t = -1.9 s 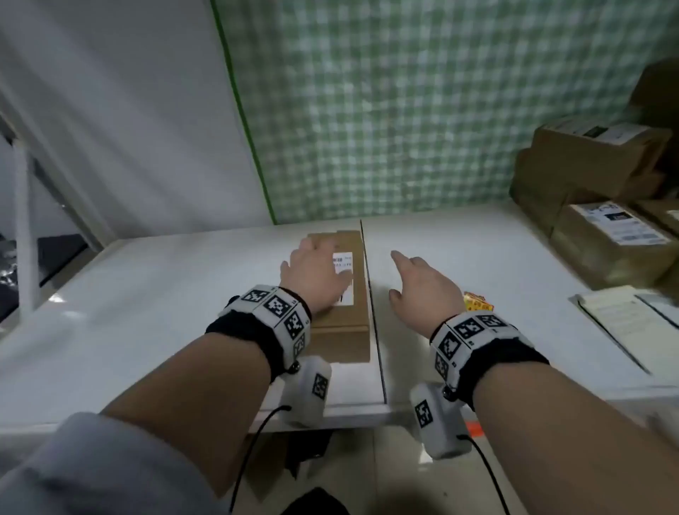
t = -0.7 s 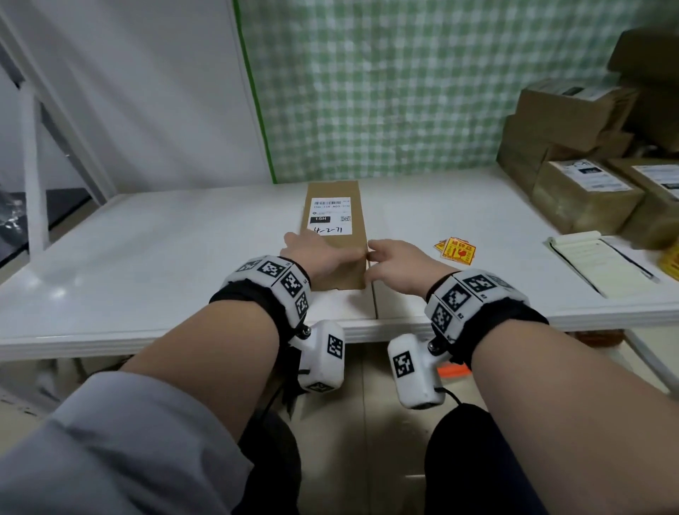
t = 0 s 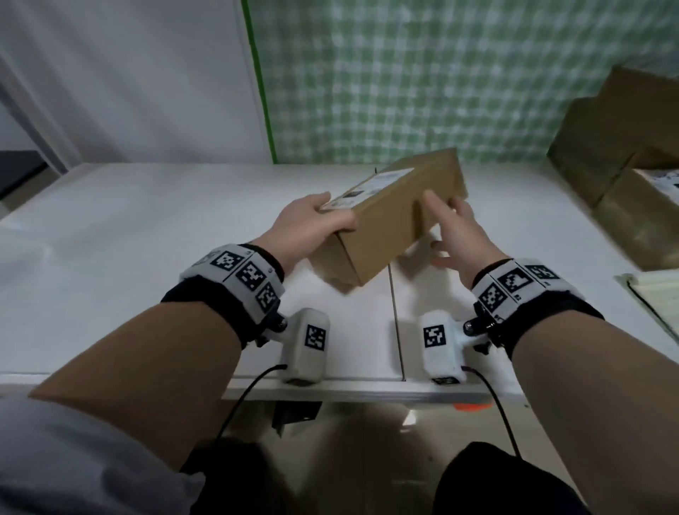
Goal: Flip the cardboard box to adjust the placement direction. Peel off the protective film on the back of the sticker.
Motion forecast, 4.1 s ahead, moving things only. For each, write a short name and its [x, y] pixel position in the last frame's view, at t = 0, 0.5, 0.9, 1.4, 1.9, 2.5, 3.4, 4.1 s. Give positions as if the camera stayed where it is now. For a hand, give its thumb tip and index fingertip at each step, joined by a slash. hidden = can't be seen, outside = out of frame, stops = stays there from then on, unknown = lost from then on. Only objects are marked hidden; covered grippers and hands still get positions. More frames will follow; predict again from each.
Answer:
long brown cardboard box with white label: [387, 216] [392, 222] [397, 208] [390, 212] [400, 227] [393, 231] stops
yellow and red sticker: [501, 277] [501, 277] [501, 277] [501, 277] [501, 280] [503, 286] [437, 261] [398, 268]
left hand: [356, 217]/[342, 200] [318, 211]/[338, 196] [367, 230]/[349, 181] [388, 247]/[395, 179] [414, 256]/[410, 198] [383, 247]/[400, 216] [412, 242]/[419, 255] [399, 247]/[402, 258]
right hand: [422, 188]/[445, 192] [474, 166]/[478, 199] [488, 153]/[476, 196] [501, 202]/[481, 223] [508, 284]/[513, 285] [525, 285]/[516, 274] [429, 244]/[427, 250] [396, 242]/[395, 251]

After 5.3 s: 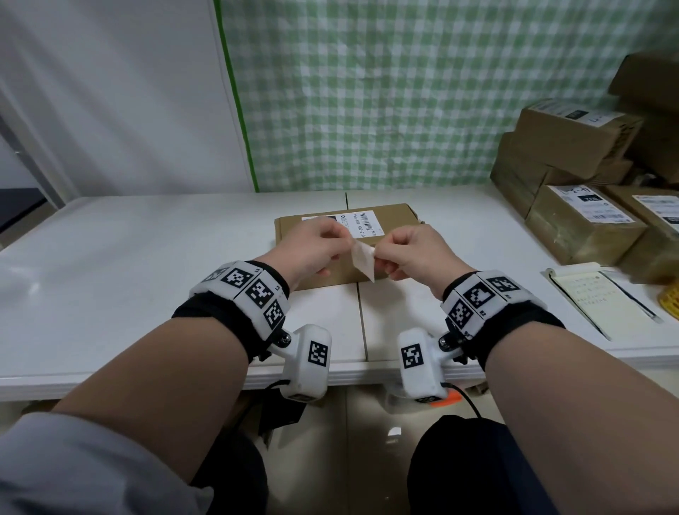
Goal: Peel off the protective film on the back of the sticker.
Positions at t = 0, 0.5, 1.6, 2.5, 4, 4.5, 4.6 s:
yellow and red sticker: [364, 259] [364, 242] [369, 249] [375, 238] [381, 230] [372, 235] [369, 234]
left hand: [352, 241]/[355, 240] [357, 246]/[362, 240] [357, 235]/[359, 244] [357, 230]/[360, 238] [380, 245]/[375, 254] [361, 242]/[364, 241] [360, 242]/[364, 241]
right hand: [376, 254]/[377, 261] [371, 228]/[370, 256] [379, 244]/[382, 252] [369, 244]/[377, 257] [380, 244]/[386, 253] [386, 233]/[399, 245] [379, 238]/[385, 245]

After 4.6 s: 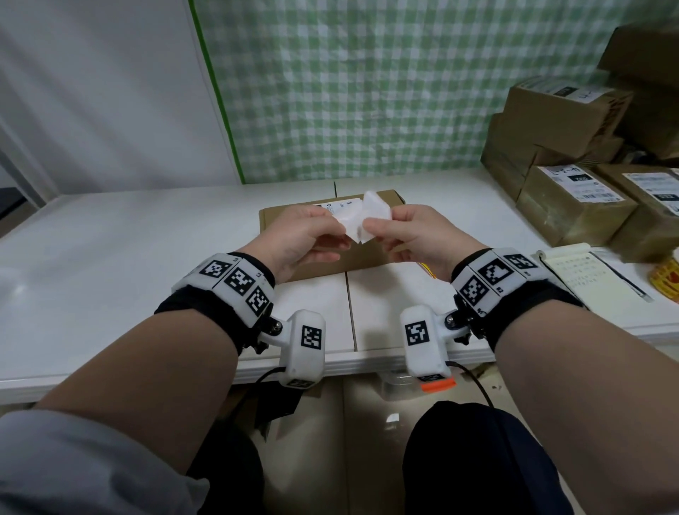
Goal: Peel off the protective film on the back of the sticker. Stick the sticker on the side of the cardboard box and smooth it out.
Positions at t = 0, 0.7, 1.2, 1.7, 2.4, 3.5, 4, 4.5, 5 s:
yellow and red sticker: [351, 222] [359, 228] [352, 220] [350, 208] [353, 229] [352, 228] [352, 241] [342, 255] [338, 255]
white sticker backing film: [375, 209] [376, 227] [375, 214] [382, 210] [382, 225] [410, 285] [410, 285] hidden hidden
left hand: [344, 230]/[347, 229] [350, 234]/[339, 235] [348, 228]/[361, 221] [354, 218]/[357, 219] [342, 229]/[354, 220] [348, 237]/[343, 240] [346, 236]/[346, 232] [332, 246]/[321, 215] [325, 243]/[319, 223]
right hand: [362, 225]/[369, 232] [375, 229]/[387, 237] [351, 233]/[360, 235] [362, 227]/[361, 226] [375, 236]/[359, 228] [357, 216]/[367, 238] [365, 242]/[365, 243] [352, 253]/[355, 256] [346, 251]/[349, 255]

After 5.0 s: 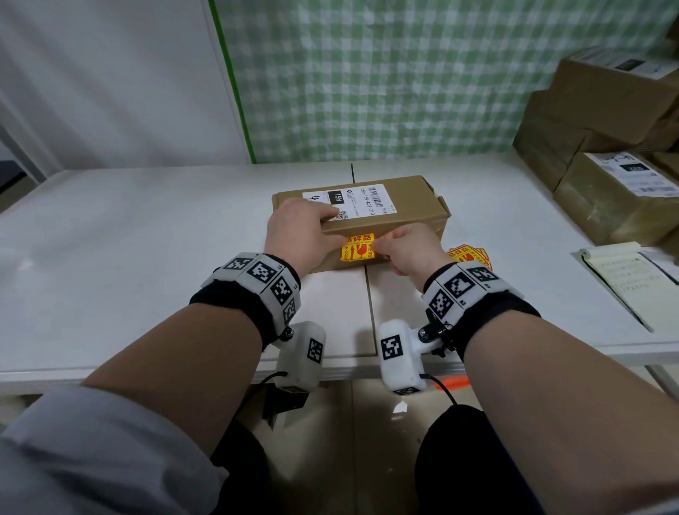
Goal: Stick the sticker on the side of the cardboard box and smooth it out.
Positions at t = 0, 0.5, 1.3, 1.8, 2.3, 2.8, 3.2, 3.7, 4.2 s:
long brown cardboard box with white label: [360, 221] [360, 222] [359, 221] [360, 223] [337, 220] stops
yellow and red sticker: [359, 247] [359, 248] [359, 247] [368, 246] [354, 210] [348, 203] [355, 198] [351, 209] hidden
left hand: [345, 234]/[338, 211] [343, 233]/[336, 210] [348, 239]/[330, 196] [354, 250]/[329, 205] [342, 215]/[312, 232] [339, 210]/[313, 230] [337, 205]/[310, 230] [337, 209]/[309, 230] [319, 205]/[320, 220]
right hand: [368, 243]/[372, 249] [375, 236]/[387, 245] [374, 232]/[360, 210] [383, 221]/[372, 195] [348, 232]/[371, 202] [337, 255]/[356, 200] [332, 279]/[349, 197] [337, 233]/[361, 196] [328, 179]/[339, 143]

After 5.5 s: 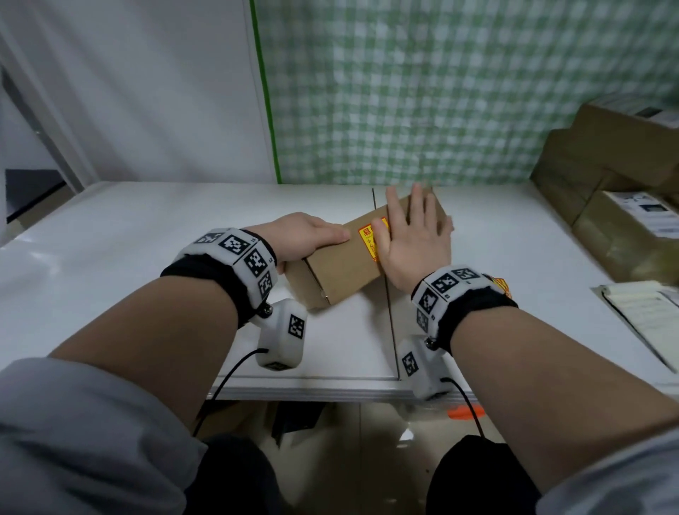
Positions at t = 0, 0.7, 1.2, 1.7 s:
long brown cardboard box with white label: [366, 248] [375, 232] [371, 184] [379, 184]
yellow and red sticker: [373, 239] [379, 226] [367, 165] [371, 161]
left hand: [352, 229]/[347, 236] [353, 255]/[338, 195] [337, 213]/[321, 159] [329, 193]/[331, 158]
right hand: [377, 219]/[390, 187] [394, 252]/[385, 194] [418, 192]/[424, 179] [398, 215]/[397, 223]

